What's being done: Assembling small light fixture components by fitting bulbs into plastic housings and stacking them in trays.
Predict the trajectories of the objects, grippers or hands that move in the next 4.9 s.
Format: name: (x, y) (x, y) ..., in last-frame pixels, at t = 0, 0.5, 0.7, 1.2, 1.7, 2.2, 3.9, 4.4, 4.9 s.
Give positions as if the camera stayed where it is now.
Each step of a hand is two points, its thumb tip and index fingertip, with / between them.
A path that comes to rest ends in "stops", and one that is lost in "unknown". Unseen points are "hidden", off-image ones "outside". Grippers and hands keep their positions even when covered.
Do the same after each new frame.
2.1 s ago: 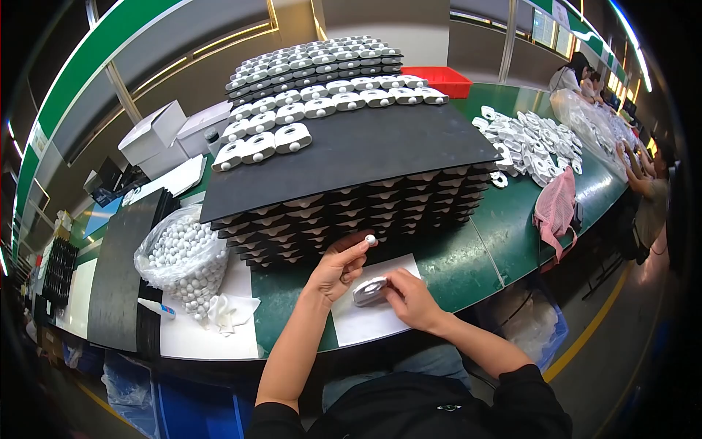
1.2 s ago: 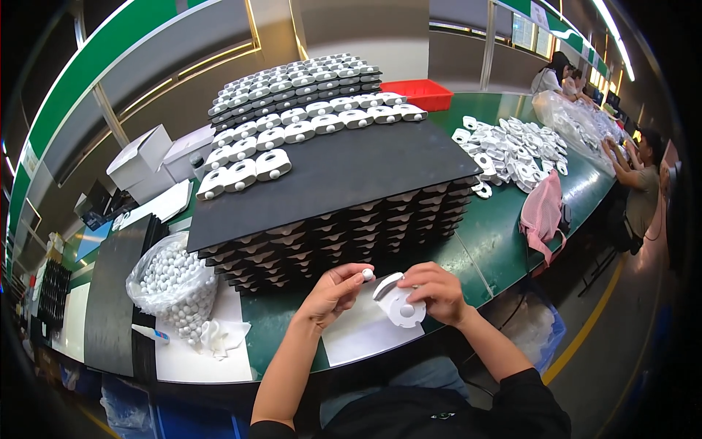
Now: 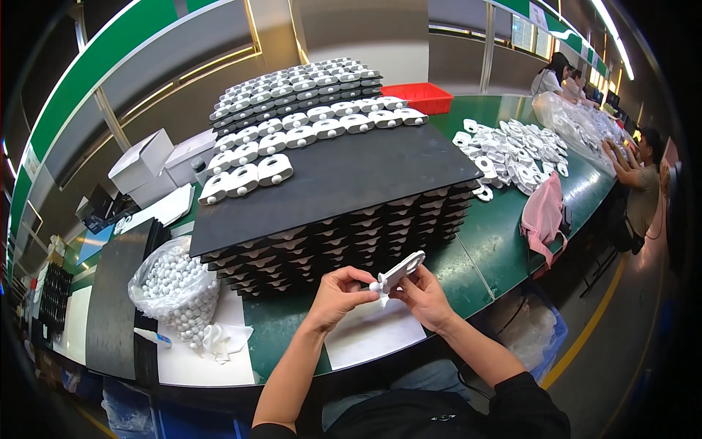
white plastic housing: (399, 273) (371, 279) (325, 173) (309, 161) stops
small white bulb: (375, 286) (349, 238) (338, 218) (312, 171) stops
white plastic housing: hidden hidden hidden hidden (483, 167) hidden (471, 249) (383, 302) (359, 311)
small white bulb: hidden hidden hidden hidden (352, 271) (356, 270) (357, 281) (344, 268) (341, 261)
left hand: (380, 299)/(374, 282) (381, 304)/(376, 278) (371, 286)/(368, 278) (358, 280)/(362, 272) (346, 261)/(361, 271) (350, 268)/(358, 265) (348, 279)/(354, 271) (334, 260)/(350, 260) (339, 263)/(343, 259)
right hand: (403, 279)/(398, 270) (386, 273)/(380, 265) (350, 174)/(345, 157) (337, 139)/(341, 143) (486, 186)/(479, 176) (491, 232)/(478, 222) (481, 247)/(479, 236) (400, 303)/(394, 295) (376, 309)/(372, 303)

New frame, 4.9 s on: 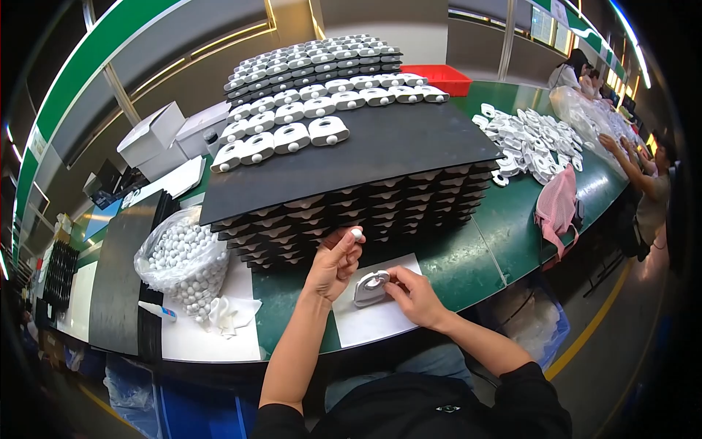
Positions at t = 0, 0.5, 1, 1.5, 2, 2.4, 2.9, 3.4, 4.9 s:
white plastic housing: (371, 288) (370, 294) (419, 261) (415, 282) (423, 253) (419, 252) (402, 243) (401, 213) (386, 118)
small white bulb: (356, 234) (363, 234) (373, 247) (385, 255) (388, 258) (391, 262) hidden hidden hidden
left hand: (354, 236)/(358, 232) (356, 238)/(365, 229) (372, 248)/(372, 245) (385, 260)/(389, 248) (388, 262)/(391, 251) (390, 264)/(391, 261) (393, 268)/(388, 264) (387, 263)/(390, 244) (354, 243)/(365, 247)
right hand: (389, 286)/(385, 280) (389, 288)/(385, 281) (421, 266)/(418, 259) (434, 288)/(433, 284) (430, 257)/(427, 249) (427, 253)/(424, 246) (417, 252)/(411, 248) (422, 221)/(419, 209) (397, 124)/(394, 104)

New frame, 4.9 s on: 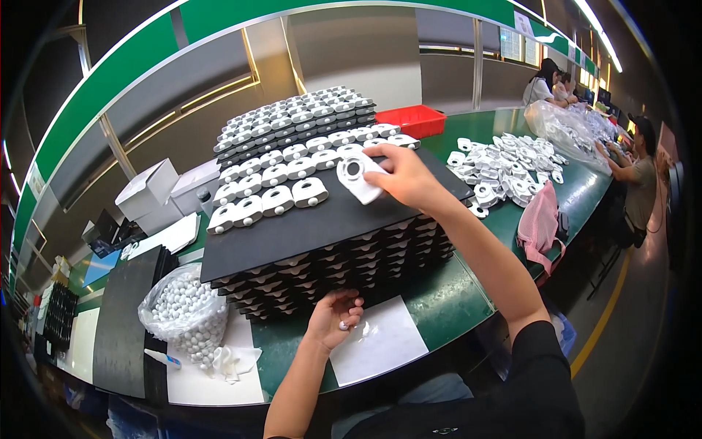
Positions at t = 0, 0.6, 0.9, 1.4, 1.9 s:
white plastic housing: (360, 176) (341, 182) stops
white plastic housing: (478, 210) (478, 210) (478, 210) (468, 253) (451, 270)
small white bulb: (343, 325) (342, 324) (342, 324) (341, 323) (354, 300)
left hand: (343, 291)/(354, 294) (295, 283)/(311, 262) (297, 290)/(309, 255) (340, 292)/(350, 296) (352, 303)/(356, 292)
right hand: (370, 180)/(367, 160) (412, 154)/(414, 143) (475, 195)/(475, 189) (467, 263)/(469, 251) (468, 281)/(460, 274)

